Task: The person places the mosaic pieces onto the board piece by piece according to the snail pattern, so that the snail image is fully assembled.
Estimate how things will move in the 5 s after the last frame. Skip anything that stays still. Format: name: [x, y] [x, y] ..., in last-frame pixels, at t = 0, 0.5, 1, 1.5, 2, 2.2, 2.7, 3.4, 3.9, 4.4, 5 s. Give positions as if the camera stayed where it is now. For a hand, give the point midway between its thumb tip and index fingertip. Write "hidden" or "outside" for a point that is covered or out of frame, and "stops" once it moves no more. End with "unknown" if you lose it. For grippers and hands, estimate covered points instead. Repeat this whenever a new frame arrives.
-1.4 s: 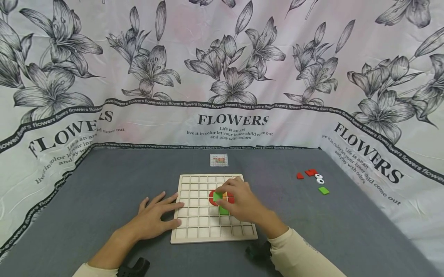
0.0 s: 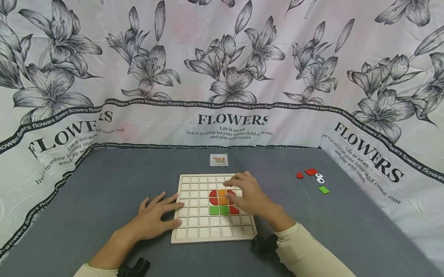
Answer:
red quarter-circle tile: [300, 175] [300, 175] [300, 175] [300, 175] [298, 175] [300, 175] [297, 170] [279, 163] [260, 169] [225, 183] [205, 199]
right hand: [227, 190] [264, 165] [295, 156] [301, 165] [301, 174] [302, 175] [298, 169] [280, 165] [262, 171] [228, 186] [209, 200]

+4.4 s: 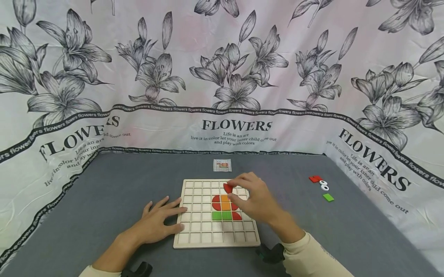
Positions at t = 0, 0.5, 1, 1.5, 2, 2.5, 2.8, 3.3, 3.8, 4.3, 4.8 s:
red quarter-circle tile: [228, 188] [208, 203] [207, 212] stops
right hand: [230, 190] [212, 205] [210, 213] [211, 215] [210, 215] [211, 215] [217, 202] [262, 168] [297, 159] [322, 174] [330, 195]

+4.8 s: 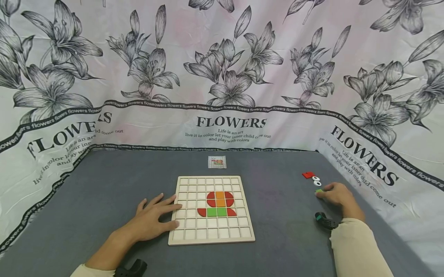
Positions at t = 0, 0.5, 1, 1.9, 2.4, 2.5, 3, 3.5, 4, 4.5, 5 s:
green square tile: [320, 192] [318, 187] [307, 173] [266, 160] [228, 171] [222, 174] [205, 186] [201, 199] [202, 204] stops
right hand: [322, 191] [318, 187] [308, 172] [266, 161] [229, 172] [223, 174] [206, 187] [203, 199] [204, 201] [210, 187] [252, 159]

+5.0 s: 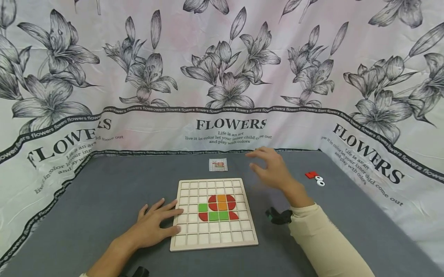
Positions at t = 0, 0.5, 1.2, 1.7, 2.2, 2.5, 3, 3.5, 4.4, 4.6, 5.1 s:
red quarter-circle tile: [309, 175] [309, 176] [308, 176] [308, 176] [307, 181] [305, 181] [302, 171] [282, 162] [234, 165] [223, 167] [205, 180]
right hand: [251, 160] [293, 154] [314, 174] [314, 175] [310, 180] [304, 180] [300, 170] [281, 162] [233, 166] [222, 168] [204, 180]

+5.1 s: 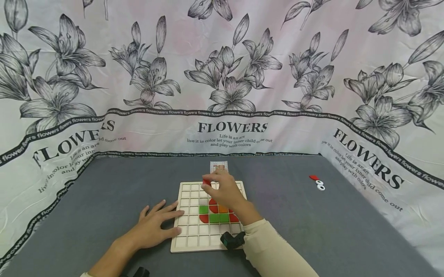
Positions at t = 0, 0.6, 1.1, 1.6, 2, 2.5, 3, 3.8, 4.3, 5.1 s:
red quarter-circle tile: [207, 182] [206, 194] [203, 200] stops
red quarter-circle tile: [314, 178] [314, 178] [314, 178] [314, 178] [314, 178] [314, 178] [312, 179] [309, 180] [297, 182] [292, 179]
right hand: [206, 182] [204, 194] [207, 193] [208, 191] [222, 174] [264, 158] [294, 162] [310, 178] [303, 178] [295, 178]

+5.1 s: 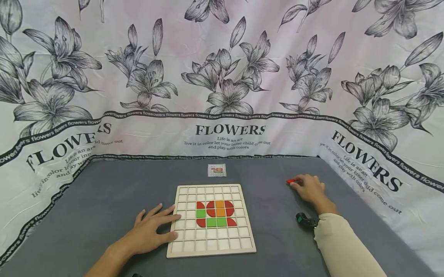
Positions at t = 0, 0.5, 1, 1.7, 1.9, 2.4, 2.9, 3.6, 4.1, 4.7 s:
red quarter-circle tile: [291, 182] [280, 172] [257, 174] [213, 181] [202, 184] [190, 194] [191, 202] stops
right hand: [293, 181] [284, 173] [262, 174] [217, 180] [207, 184] [195, 192] [195, 200] [195, 203] [194, 200] [222, 171]

